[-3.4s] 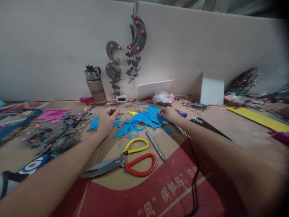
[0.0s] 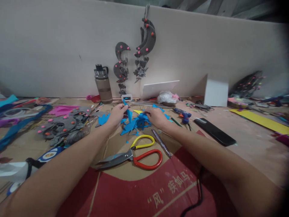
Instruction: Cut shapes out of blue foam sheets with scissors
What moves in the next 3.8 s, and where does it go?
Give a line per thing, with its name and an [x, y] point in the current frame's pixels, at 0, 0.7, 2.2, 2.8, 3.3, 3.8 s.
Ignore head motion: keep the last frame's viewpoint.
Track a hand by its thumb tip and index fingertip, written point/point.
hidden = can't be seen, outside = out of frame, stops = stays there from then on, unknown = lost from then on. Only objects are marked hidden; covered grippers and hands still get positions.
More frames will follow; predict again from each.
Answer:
jagged blue foam scrap: [128, 113] [140, 113] [123, 106] [119, 105] [116, 107] [114, 108]
left hand: [130, 105]/[130, 108] [136, 107]/[136, 111] [122, 106]/[117, 108] [119, 104]/[113, 106] [114, 104]/[110, 107] [114, 107]/[110, 109]
right hand: [147, 114]/[143, 114] [149, 109]/[145, 108] [142, 117]/[143, 118] [146, 122]/[145, 124] [125, 113]/[128, 113] [134, 104]/[131, 103]

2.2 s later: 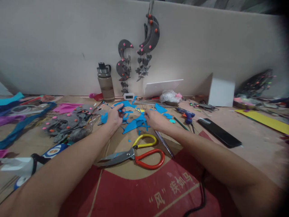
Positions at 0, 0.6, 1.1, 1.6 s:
jagged blue foam scrap: [125, 105] [121, 103] [118, 105] [116, 106]
left hand: [124, 104]/[119, 106] [121, 103]/[116, 105] [116, 102]/[112, 105] [116, 105]/[112, 107]
right hand: [144, 116]/[145, 117] [148, 121]/[147, 123] [127, 112]/[130, 111] [136, 102]/[133, 101]

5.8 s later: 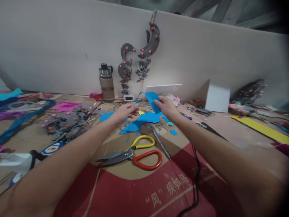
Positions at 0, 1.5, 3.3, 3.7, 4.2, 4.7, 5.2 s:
pointed blue foam piece: hidden hidden hidden [139, 115] [140, 114] [146, 114] [160, 94]
blue foam offcut with thin loop: [153, 101] [126, 106] [117, 104] [121, 104] [123, 104] stops
left hand: [139, 104]/[139, 110] [128, 106]/[126, 110] [121, 104]/[119, 106] [125, 103]/[121, 106] [128, 105]/[125, 108] stops
right hand: [152, 101]/[153, 105] [145, 105]/[144, 108] unknown

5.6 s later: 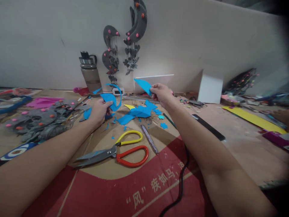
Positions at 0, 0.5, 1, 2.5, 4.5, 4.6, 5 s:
pointed blue foam piece: [144, 86] [137, 101] [137, 100] [119, 102] [123, 101] [125, 104] [124, 97]
blue foam offcut with thin loop: [110, 99] [115, 100] [117, 112] hidden hidden hidden hidden
left hand: [114, 102]/[111, 103] [117, 102]/[115, 107] [121, 95]/[122, 101] [121, 104]/[118, 106] [121, 104]/[116, 101] [123, 105]/[118, 103] [123, 98]/[120, 101]
right hand: [150, 90]/[151, 89] [143, 100]/[140, 100] [143, 94]/[139, 95] [159, 113]/[158, 110] unknown

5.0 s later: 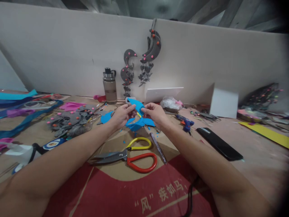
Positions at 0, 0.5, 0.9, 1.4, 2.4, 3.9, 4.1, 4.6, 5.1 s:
pointed blue foam piece: [137, 106] [135, 107] [135, 107] [139, 104] [140, 105] [139, 112] [140, 111] [140, 105] [145, 94]
left hand: [137, 107]/[134, 109] [138, 109]/[134, 111] [138, 108]/[133, 111] [142, 111]/[139, 112] [141, 113]/[139, 114] [141, 119]/[137, 121] [141, 118]/[137, 121] [142, 113]/[138, 117] [147, 104]/[141, 107]
right hand: [139, 110]/[144, 110] [144, 108]/[147, 107] [141, 110]/[146, 110] [139, 111]/[144, 112] [140, 111]/[143, 112] [139, 117]/[141, 118] [140, 117]/[142, 119] [140, 111]/[142, 113] [145, 100]/[148, 103]

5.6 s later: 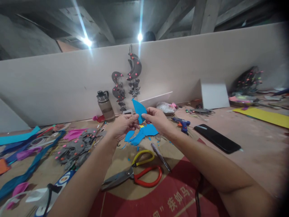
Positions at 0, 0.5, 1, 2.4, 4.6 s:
scissors with red and yellow handles: [133, 172] [133, 172] [133, 172] [144, 127] [141, 127]
pointed blue foam piece: [139, 110] [136, 111] [136, 111] [109, 100] [121, 105]
left hand: [140, 114]/[138, 121] [141, 118]/[137, 123] [142, 118]/[138, 122] [115, 105]/[114, 106] [127, 110]/[125, 114]
right hand: [141, 115]/[143, 116] [140, 115]/[143, 118] [139, 116]/[143, 118] [144, 142]/[139, 124] [133, 128]/[135, 128]

